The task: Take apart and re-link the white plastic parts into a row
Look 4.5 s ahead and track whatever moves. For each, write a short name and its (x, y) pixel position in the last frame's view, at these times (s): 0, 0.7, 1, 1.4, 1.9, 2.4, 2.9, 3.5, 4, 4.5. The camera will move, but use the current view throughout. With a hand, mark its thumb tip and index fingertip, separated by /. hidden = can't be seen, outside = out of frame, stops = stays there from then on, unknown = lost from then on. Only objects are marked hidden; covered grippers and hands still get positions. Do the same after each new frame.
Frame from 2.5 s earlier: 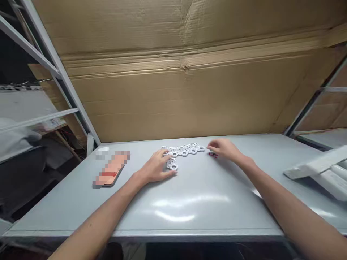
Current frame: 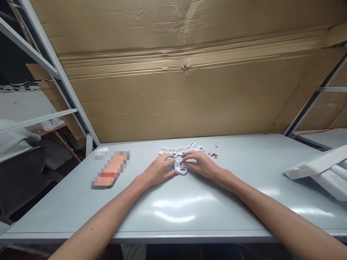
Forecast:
white plastic ring part: (181, 168) (180, 167) (178, 167) (178, 168) (156, 156) (155, 152) stops
white plastic ring part: (164, 150) (164, 150) (164, 150) (164, 150) (164, 150) (164, 150) (164, 150) (165, 155) (164, 156) (173, 168)
small red pin: hidden hidden hidden hidden hidden hidden hidden hidden (209, 153) (204, 146)
left hand: (179, 173)/(179, 165) (179, 172)/(179, 165) (178, 172)/(178, 165) (180, 175)/(178, 166) (158, 162)/(156, 153) (155, 156)/(155, 151) (155, 155)/(156, 147) (165, 157)/(168, 157) (166, 162)/(167, 153) (175, 174)/(177, 160)
right hand: (184, 163)/(180, 166) (186, 166)/(180, 171) (187, 168)/(180, 173) (187, 169)/(178, 172) (184, 168)/(179, 171) (180, 175)/(175, 168) (180, 178)/(176, 172) (211, 150)/(212, 154) (211, 155)/(211, 156) (203, 147)/(205, 149)

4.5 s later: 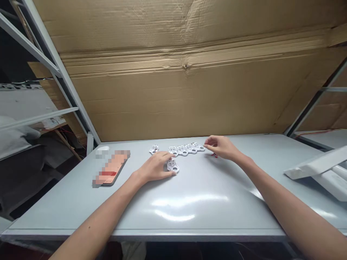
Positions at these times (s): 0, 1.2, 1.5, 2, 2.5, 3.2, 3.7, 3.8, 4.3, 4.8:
white plastic ring part: (173, 166) (178, 165) (178, 165) (181, 167) (180, 166) (170, 165) (163, 156) (163, 154) stops
small red pin: (205, 145) (187, 151) (187, 152) (183, 160) hidden hidden hidden hidden hidden hidden
left hand: (175, 173)/(177, 159) (177, 171)/(177, 163) (177, 169)/(176, 164) (178, 173)/(178, 165) (177, 171)/(177, 164) (174, 171)/(172, 163) (166, 161)/(164, 150) (165, 159)/(163, 149) (162, 158)/(158, 150) (165, 162)/(160, 153)
right hand: (204, 146)/(206, 148) (187, 153)/(185, 154) (187, 151)/(185, 155) (186, 163)/(184, 166) (187, 164)/(180, 166) (183, 169)/(176, 166) (185, 168)/(180, 170) stops

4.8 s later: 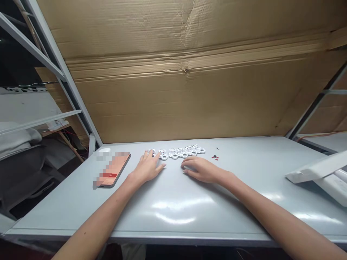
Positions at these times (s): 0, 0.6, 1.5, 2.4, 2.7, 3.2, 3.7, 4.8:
white plastic ring part: (173, 153) (173, 153) (173, 153) (173, 153) (173, 153) (174, 152) (174, 154) (176, 160)
small red pin: hidden hidden hidden hidden (213, 156) (210, 151) (188, 154) (187, 152)
left hand: (165, 164)/(161, 155) (169, 165)/(166, 154) (169, 165)/(166, 154) (169, 165)/(166, 154) (178, 172)/(178, 159) (180, 174)/(180, 162) stops
right hand: (184, 171)/(181, 173) (184, 171)/(181, 173) (184, 172)/(181, 174) (213, 158)/(213, 158) (217, 160)/(214, 160) (214, 156)/(212, 157) (187, 156)/(188, 159) (188, 154)/(185, 152)

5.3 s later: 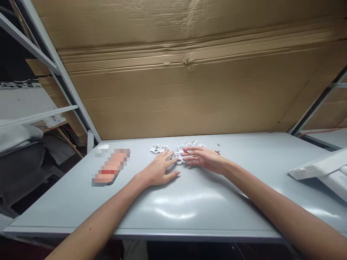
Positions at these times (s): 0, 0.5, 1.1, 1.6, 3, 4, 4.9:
white plastic ring part: (178, 158) (179, 159) (180, 159) (182, 162) (181, 162) hidden (173, 150)
small red pin: (185, 151) (187, 151) (187, 150) (185, 152) (183, 159) hidden hidden
left hand: (179, 174)/(180, 160) (179, 176)/(182, 161) (179, 175)/(182, 162) (181, 179)/(186, 170) (178, 178)/(184, 168) unknown
right hand: (188, 152)/(183, 150) (189, 150)/(185, 150) (188, 150)/(185, 152) (186, 153)/(184, 157) (185, 161)/(182, 167) (188, 162)/(183, 162) (186, 161)/(180, 158)

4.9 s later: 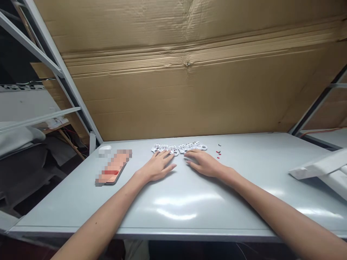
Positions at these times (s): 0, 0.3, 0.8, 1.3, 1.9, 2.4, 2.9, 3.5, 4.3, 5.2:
white plastic ring part: (183, 149) (183, 148) (185, 157) (181, 162) (180, 163) (181, 162) (180, 162) (180, 162) (182, 163) (183, 164)
small red pin: hidden hidden hidden hidden (218, 155) (208, 155) (190, 152) (189, 154) (187, 156) (193, 165)
right hand: (187, 161)/(182, 158) (187, 162)/(182, 153) (188, 159)/(183, 157) (188, 160)/(180, 157) (222, 158)/(222, 158) (211, 158)/(213, 161) (191, 153)/(186, 155) (189, 156)/(183, 156) (188, 157)/(184, 156) (193, 166)/(193, 166)

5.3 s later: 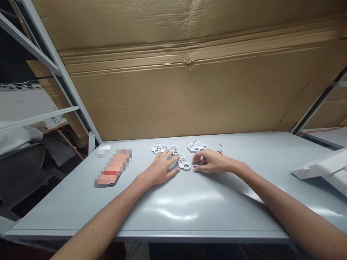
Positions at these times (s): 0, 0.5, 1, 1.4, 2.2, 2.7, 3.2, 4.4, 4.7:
white plastic ring part: (184, 163) (185, 163) (184, 164) (184, 163) (185, 164) (185, 164) (185, 163) (186, 153) (183, 150)
small red pin: (194, 166) (193, 157) (190, 152) (189, 156) (189, 157) (186, 159) hidden hidden hidden
right hand: (195, 168)/(195, 167) (193, 159)/(194, 161) (189, 154)/(189, 156) (190, 157)/(189, 160) (191, 157)/(188, 160) (187, 161)/(185, 164) (190, 164)/(185, 165) (188, 166)/(187, 168) (186, 167)/(183, 163)

